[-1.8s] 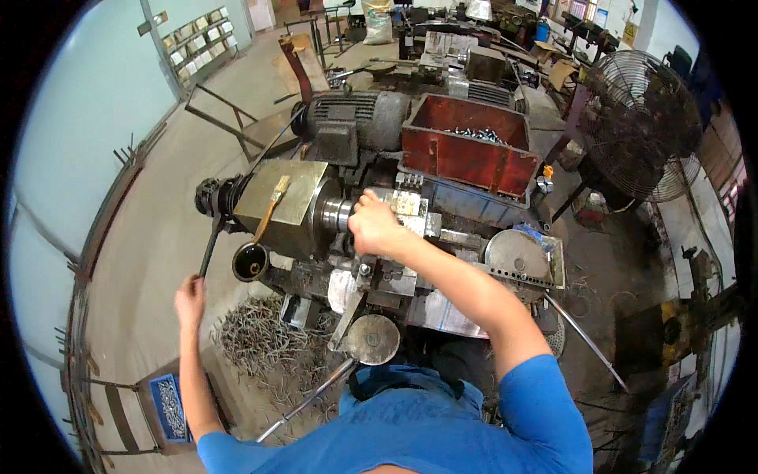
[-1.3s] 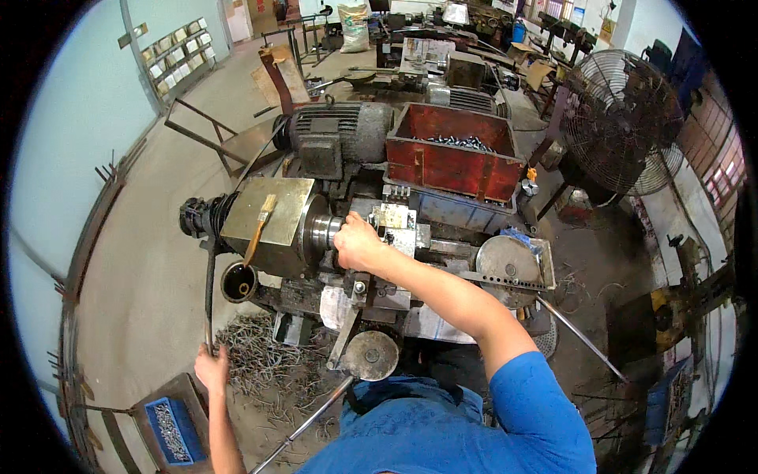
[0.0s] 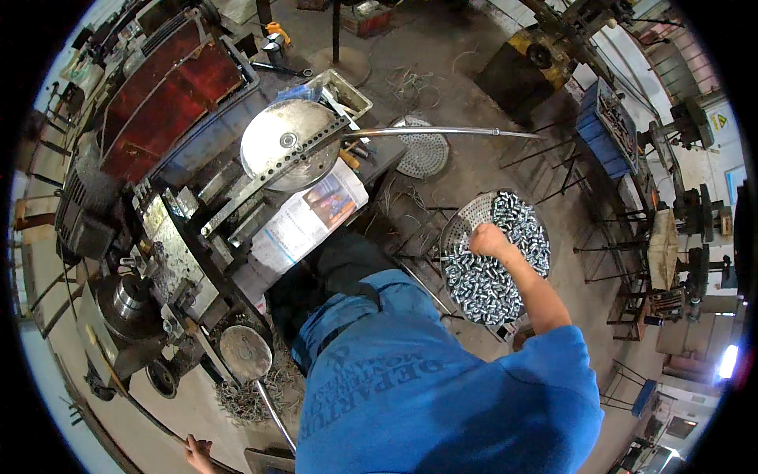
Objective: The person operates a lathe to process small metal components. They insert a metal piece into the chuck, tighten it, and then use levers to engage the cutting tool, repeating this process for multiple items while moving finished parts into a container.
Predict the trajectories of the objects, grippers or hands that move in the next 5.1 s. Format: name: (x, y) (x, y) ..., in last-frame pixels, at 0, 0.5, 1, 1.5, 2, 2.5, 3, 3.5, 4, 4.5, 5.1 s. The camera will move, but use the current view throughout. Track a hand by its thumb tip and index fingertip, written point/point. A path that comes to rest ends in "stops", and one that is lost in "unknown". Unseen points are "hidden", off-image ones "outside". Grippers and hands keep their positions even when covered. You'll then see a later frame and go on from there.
long bent collet lever: (160, 424) (165, 425) (203, 472) (203, 472) (203, 472) (203, 472) (206, 453) (206, 444) (187, 457) (183, 445) (183, 445)
chrome feed lever: (448, 130) (448, 130) (448, 130) (448, 130) (448, 130) hidden hidden hidden hidden hidden (414, 157)
lathe tool carriage: (175, 258) (175, 258) (175, 258) (175, 258) (175, 258) (175, 258) (175, 258) (175, 258) (175, 258) (175, 258) (195, 244)
short black switch lever: hidden hidden hidden hidden hidden hidden hidden hidden hidden (224, 361) (230, 396)
small metal workpiece: hidden hidden (408, 209) (206, 323) (187, 323) (142, 284) hidden hidden hidden (146, 273) (146, 273)
left hand: (184, 432)/(187, 433) (188, 433)/(191, 434) (172, 425)/(163, 420) (189, 331)/(217, 322) (188, 333)/(201, 334) (144, 388)/(149, 381) (218, 448)/(214, 453) (220, 443)/(215, 448) (196, 464)/(191, 463) (226, 369)/(216, 366) (237, 399)/(234, 399)
right hand: (475, 242)/(476, 239) (457, 235)/(462, 231) (429, 222)/(416, 214) (247, 333)/(211, 329) (224, 338)/(200, 340) (168, 295)/(158, 294) (163, 269)/(155, 268) (158, 273)/(155, 269) (157, 273)/(152, 270) (316, 163)/(292, 147) (461, 182)/(464, 173)

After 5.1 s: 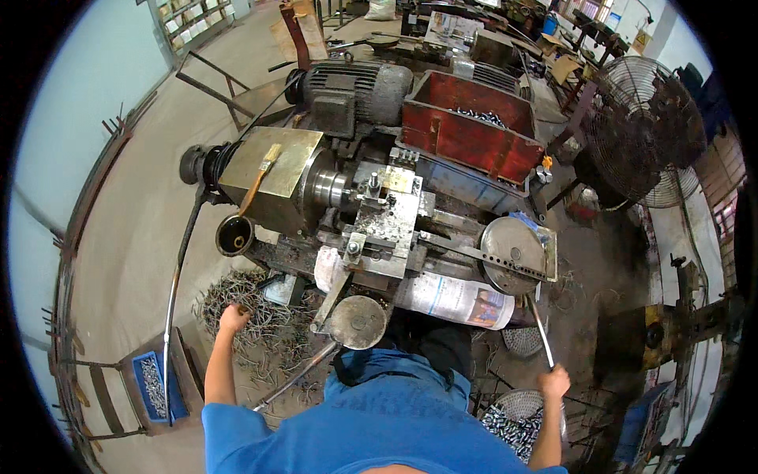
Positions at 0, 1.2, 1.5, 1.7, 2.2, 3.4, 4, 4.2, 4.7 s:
long bent collet lever: (176, 278) (176, 278) (176, 278) (176, 278) (171, 281) (187, 259) (185, 251) (187, 257) (194, 297)
chrome feed lever: (541, 332) (575, 333) stops
short black switch lever: (245, 308) (268, 283) (275, 285) (270, 286) hidden hidden hidden hidden hidden
small metal workpiece: (351, 193) (351, 193) (351, 193) (351, 193) hidden (564, 293) hidden hidden hidden
left hand: (247, 316)/(243, 313) (278, 286)/(264, 288) (280, 296)/(270, 292) (275, 297)/(265, 292) (173, 284)/(167, 289) (196, 286)/(195, 287) (190, 275)/(189, 279) (194, 280)/(192, 283) (278, 274)/(273, 258)
right hand: (546, 372)/(553, 369) (561, 333)/(575, 318) (560, 307)/(570, 292) (508, 258)/(511, 232) (345, 215)/(345, 210) (561, 302)/(566, 280) (509, 421)/(513, 419) (506, 421)/(510, 420) (510, 351)/(511, 328)

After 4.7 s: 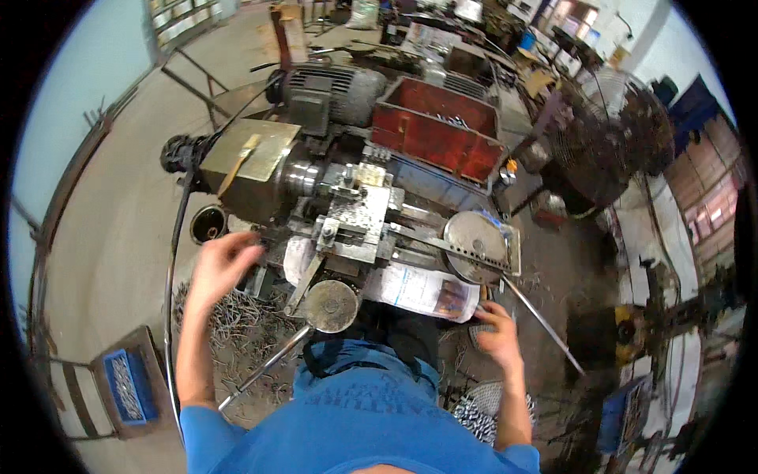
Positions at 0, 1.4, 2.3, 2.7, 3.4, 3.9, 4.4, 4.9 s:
long bent collet lever: (169, 278) (169, 278) (138, 262) (147, 265) stops
chrome feed lever: (545, 322) (545, 322) (545, 322) (545, 322) (528, 344) (480, 350) (541, 330) (545, 325)
short black switch lever: hidden hidden hidden (241, 281) (214, 298) (218, 295) (238, 277) (240, 281)
small metal workpiece: (477, 314) (337, 181) (325, 187) stops
left hand: (253, 252)/(249, 238) (173, 272)/(165, 263) (127, 279)/(126, 272) (242, 289)/(237, 280) (213, 304)/(209, 302) (217, 303)/(216, 302) (244, 279)/(233, 278) (246, 291)/(235, 284)
right hand: (477, 338)/(478, 316) (337, 205)/(334, 196) (327, 203)/(330, 195) (445, 255)/(443, 234) (522, 353)/(529, 349) (467, 378)/(477, 375) (538, 334)/(549, 320) (468, 250)/(473, 227)

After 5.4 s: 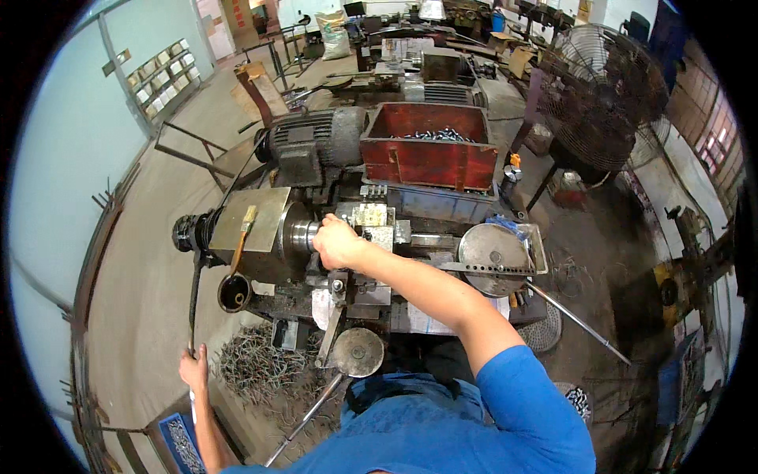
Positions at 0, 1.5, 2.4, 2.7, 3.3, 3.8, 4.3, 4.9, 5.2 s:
long bent collet lever: (192, 341) (189, 306) (191, 305) (190, 308) (198, 319) (203, 359) stops
small metal workpiece: hidden hidden hidden hidden (553, 380) (405, 314) (380, 313) (334, 229) (332, 231)
left hand: (195, 347)/(187, 352) (199, 337)/(202, 335) (200, 332)/(203, 332) (198, 331)/(202, 330) (205, 339)/(199, 334) (403, 319)/(395, 313) (377, 314)/(371, 313) (205, 363)/(197, 356) (225, 377)/(216, 376)
right hand: (329, 259)/(330, 252) (548, 412)/(554, 409) (556, 396)/(564, 396) (549, 396)/(557, 396) (545, 390)/(548, 384) (422, 350)/(409, 324) (401, 338)/(382, 320) (343, 254)/(344, 244) (345, 257)/(345, 246)

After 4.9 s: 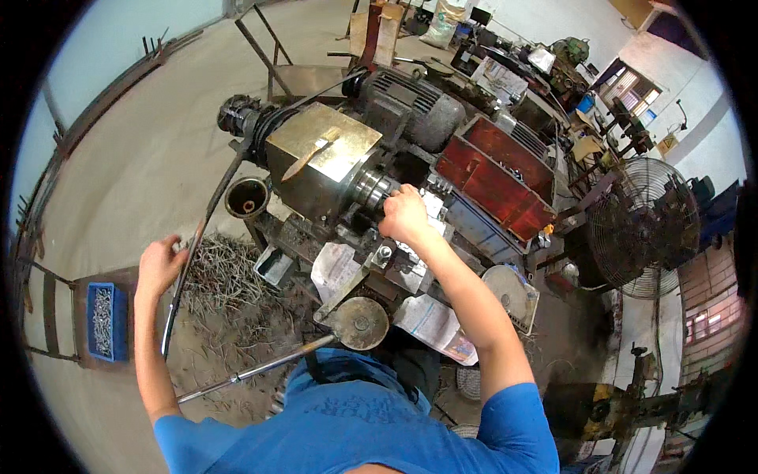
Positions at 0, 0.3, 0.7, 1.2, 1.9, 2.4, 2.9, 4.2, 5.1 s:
long bent collet lever: (191, 251) (193, 249) (185, 247) (165, 218) (165, 218) (165, 218) (165, 218) (186, 228) (202, 213)
chrome feed lever: hidden hidden hidden hidden (529, 394) (473, 398) (499, 401) (548, 385) (548, 385)
lathe tool carriage: (415, 251) (415, 251) (415, 251) (415, 251) (393, 242) (385, 234) (373, 235) (416, 241) (416, 241)
short black switch lever: hidden hidden hidden hidden (257, 255) (227, 277) (254, 260) hidden hidden
small metal workpiece: (393, 196) (394, 196) (394, 197) (395, 199) (395, 199) (395, 199) (395, 199) hidden (572, 244)
left hand: (186, 254)/(180, 242) (196, 278)/(186, 273) (174, 267)/(168, 265) (189, 218)/(182, 211) (244, 265)/(242, 256) (227, 285)/(226, 283) (260, 263)/(250, 255) (192, 249)/(174, 246) (200, 239)/(200, 237)
right hand: (388, 222)/(393, 214) (389, 227)/(393, 216) (387, 225)/(392, 216) (416, 235)/(412, 211) (520, 404)/(529, 401) (452, 426)/(459, 424) (493, 419)/(504, 415) (377, 224)/(376, 217) (550, 266)/(559, 244)

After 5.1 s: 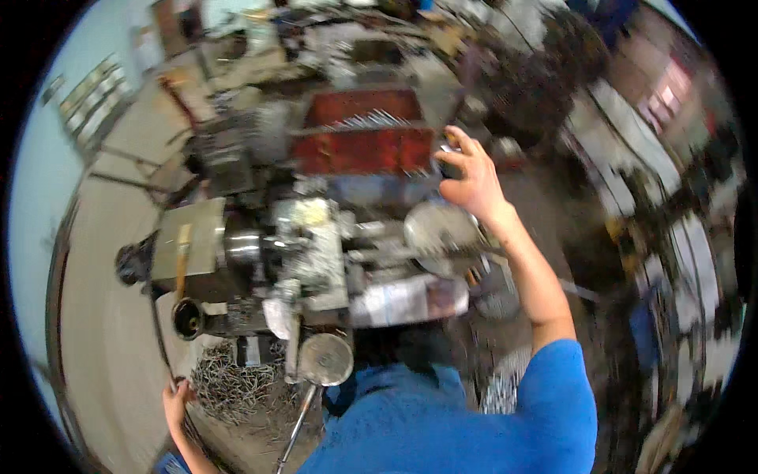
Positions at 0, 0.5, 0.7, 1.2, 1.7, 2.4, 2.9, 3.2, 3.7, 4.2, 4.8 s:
long bent collet lever: (166, 365) (150, 353) (151, 354) (167, 352) (167, 352) (167, 352) (181, 394) (148, 397) (153, 387) stops
chrome feed lever: (568, 286) (568, 286) (568, 286) (568, 286) (568, 286) (568, 286) (568, 286) (568, 286) (568, 286) (541, 275) (486, 334)
short black switch lever: hidden hidden hidden hidden hidden hidden hidden hidden (234, 359) (230, 358) (228, 374)
small metal workpiece: hidden hidden hidden (458, 313) (338, 298) (292, 220) (284, 230) (279, 235) (272, 243) stops
left hand: (182, 383)/(181, 382) (166, 374)/(169, 372) (168, 378)/(170, 377) (200, 352)/(199, 341) (302, 318)/(323, 325) (172, 362)/(170, 363) (196, 407)/(184, 407) (153, 412)/(152, 412) (240, 370)/(227, 368) (233, 367)/(222, 365) (233, 380)/(229, 378)
right hand: (448, 184)/(441, 156) (518, 376)/(522, 374) (509, 380)/(516, 377) (475, 343)/(467, 322) (343, 354)/(318, 336) (287, 262)/(284, 252) (279, 261)/(281, 250) (277, 262)/(282, 253) (347, 263)/(334, 244) (540, 283)/(541, 274) (486, 365)/(494, 355)

